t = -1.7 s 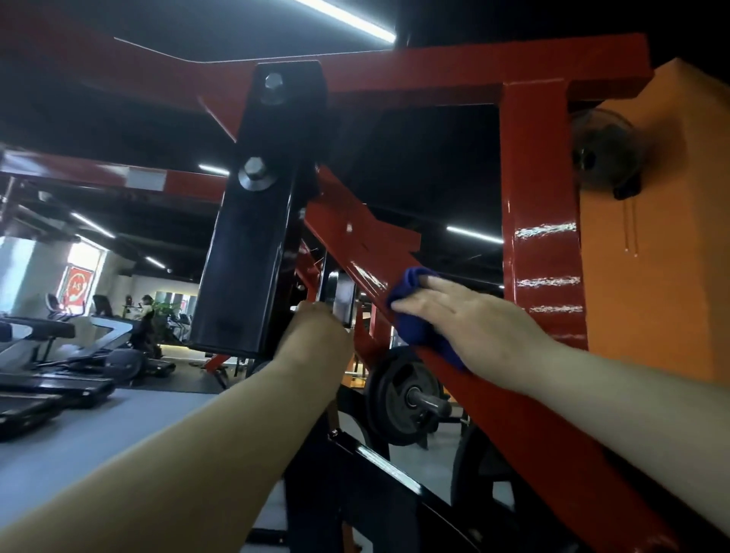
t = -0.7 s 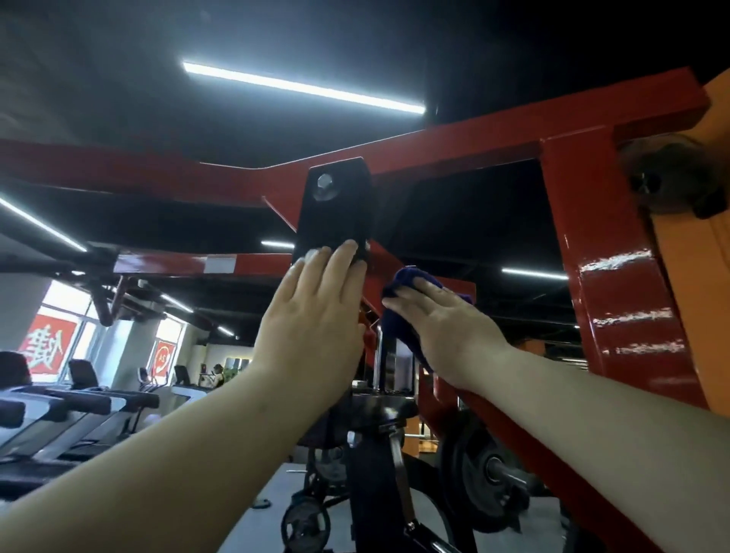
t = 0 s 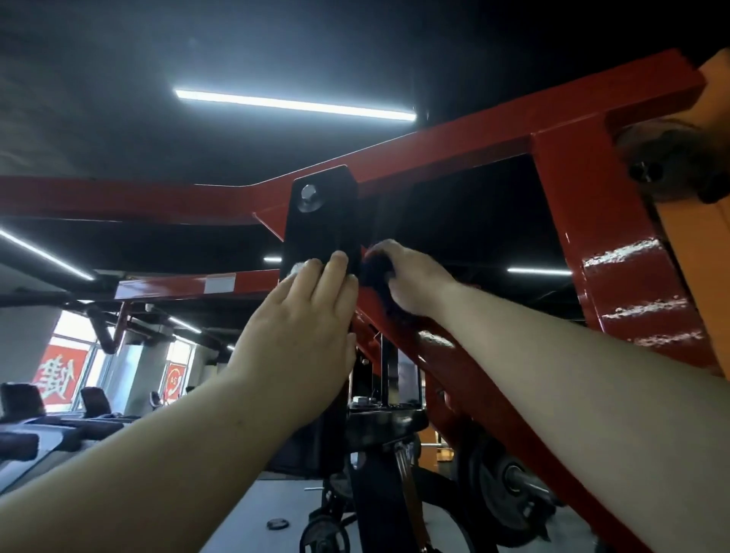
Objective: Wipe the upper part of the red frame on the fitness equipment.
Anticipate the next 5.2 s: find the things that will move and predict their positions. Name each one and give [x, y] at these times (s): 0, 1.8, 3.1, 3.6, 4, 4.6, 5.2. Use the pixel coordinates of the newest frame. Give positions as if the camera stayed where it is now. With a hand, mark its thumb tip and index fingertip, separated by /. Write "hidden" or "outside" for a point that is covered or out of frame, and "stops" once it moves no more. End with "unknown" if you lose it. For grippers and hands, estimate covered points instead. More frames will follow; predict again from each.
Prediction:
blue cleaning cloth: [380, 277] [560, 407] hidden hidden hidden [573, 402] [590, 430]
left hand: [344, 339]/[330, 285] [454, 402]/[444, 329] unknown
right hand: [389, 271]/[366, 259] [518, 350]/[524, 337] unknown

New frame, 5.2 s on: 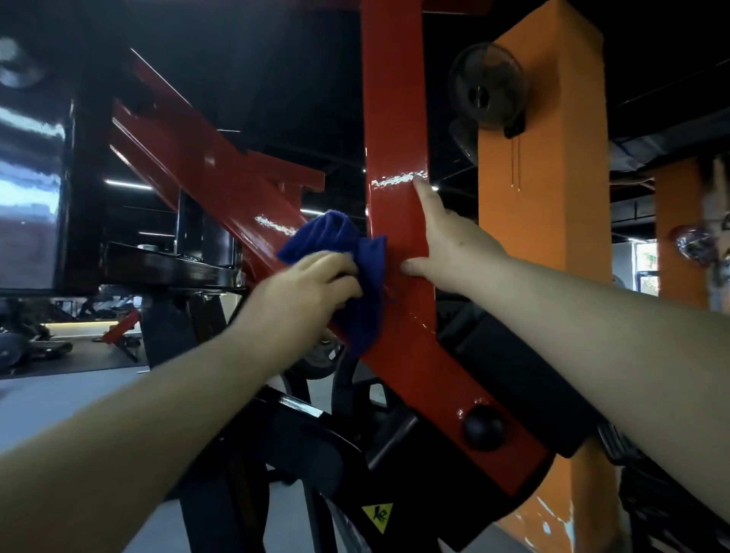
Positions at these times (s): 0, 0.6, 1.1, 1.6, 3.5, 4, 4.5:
blue cleaning cloth: [342, 265] [305, 262] [395, 350] [430, 356] hidden hidden [179, 85]
left hand: [333, 311]/[353, 295] [320, 306]/[329, 293] [402, 392]/[415, 386] [411, 382]/[423, 369] unknown
right hand: [399, 266]/[420, 171] [406, 345]/[416, 260] [519, 404]/[492, 364] [548, 493]/[525, 443] unknown

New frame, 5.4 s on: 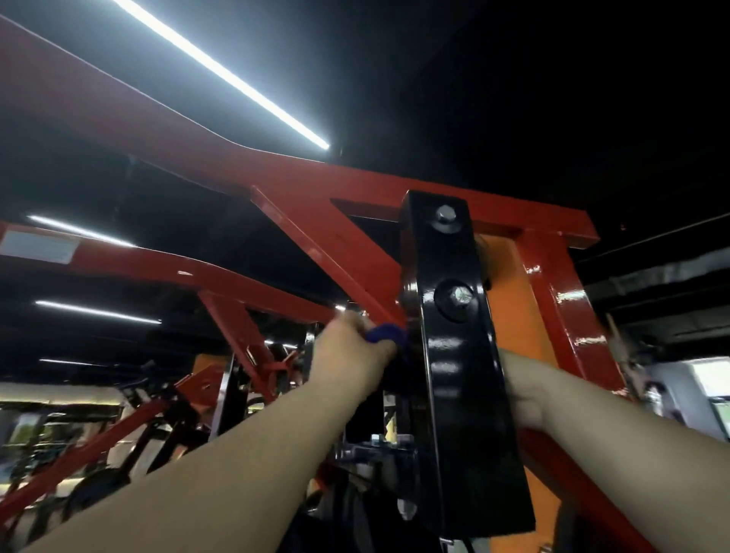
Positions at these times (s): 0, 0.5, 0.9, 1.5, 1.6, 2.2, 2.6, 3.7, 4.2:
blue cleaning cloth: [388, 340] [350, 257] [363, 258] [308, 192] [340, 214] [257, 153] [273, 151] [376, 243] [322, 219]
left hand: [385, 343]/[375, 335] [370, 296]/[388, 269] [360, 278]/[391, 254] [327, 222]/[333, 193] [345, 242]/[355, 212] [280, 180]/[271, 158] [295, 181]/[286, 163] [380, 278]/[400, 252] [304, 236]/[327, 218]
right hand: [434, 370]/[441, 389] [384, 241]/[428, 167] [396, 260]/[412, 179] [389, 241]/[410, 172] [391, 239]/[411, 170] [388, 242]/[409, 169] [392, 244]/[410, 171] [391, 248]/[409, 178] [391, 252]/[414, 178]

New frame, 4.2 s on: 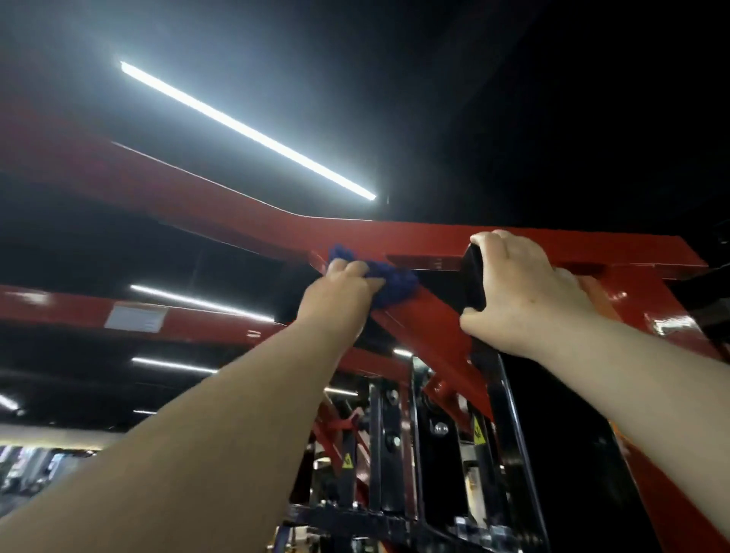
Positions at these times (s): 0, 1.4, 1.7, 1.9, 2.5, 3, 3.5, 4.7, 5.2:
blue cleaning cloth: [379, 277] [300, 220] [337, 219] [337, 214] [240, 199] [40, 118] outside outside outside
left hand: [362, 297]/[383, 275] [287, 246]/[309, 222] [335, 251]/[353, 218] [332, 241]/[347, 217] [235, 229]/[248, 207] [20, 149]/[59, 125] outside outside outside
right hand: [457, 309]/[474, 230] [375, 357]/[368, 269] [382, 357]/[377, 276] [389, 361]/[382, 278] [349, 335]/[349, 263] [212, 275]/[242, 208] [124, 255]/[155, 180] [97, 254]/[107, 162] outside

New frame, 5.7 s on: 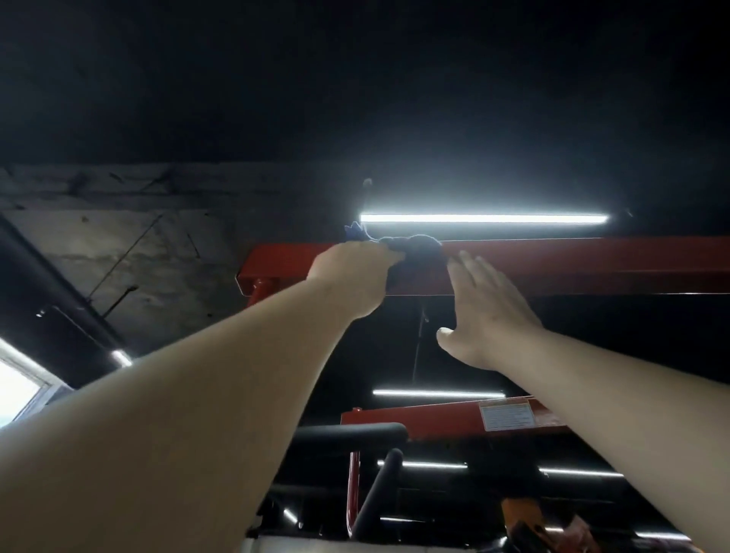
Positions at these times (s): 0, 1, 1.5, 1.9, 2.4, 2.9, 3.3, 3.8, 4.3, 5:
blue cleaning cloth: [399, 251] [263, 238] [322, 246] [287, 254] [246, 264] [283, 329] [271, 314] [244, 390] [266, 411] [254, 358]
left hand: [364, 272]/[397, 253] [258, 258]/[258, 247] [316, 268]/[330, 262] unknown
right hand: [438, 322]/[450, 248] [373, 332]/[360, 253] [378, 332]/[362, 254] [374, 336]/[363, 255] [368, 340]/[363, 255] [339, 331]/[335, 287] [292, 485]/[269, 404] [302, 482]/[279, 398] [300, 491]/[292, 408] [310, 491]/[287, 401]

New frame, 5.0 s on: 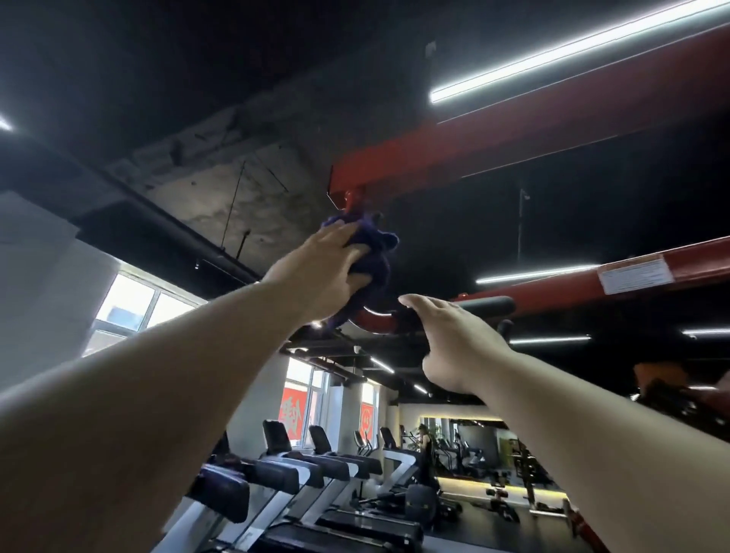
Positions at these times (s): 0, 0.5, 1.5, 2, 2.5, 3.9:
blue cleaning cloth: [363, 258] [364, 240] [597, 456] hidden hidden hidden
left hand: [368, 276]/[377, 251] [360, 242]/[355, 208] [649, 450]/[609, 371] unknown
right hand: [433, 348]/[398, 287] [430, 350]/[394, 284] [629, 409]/[611, 358] unknown

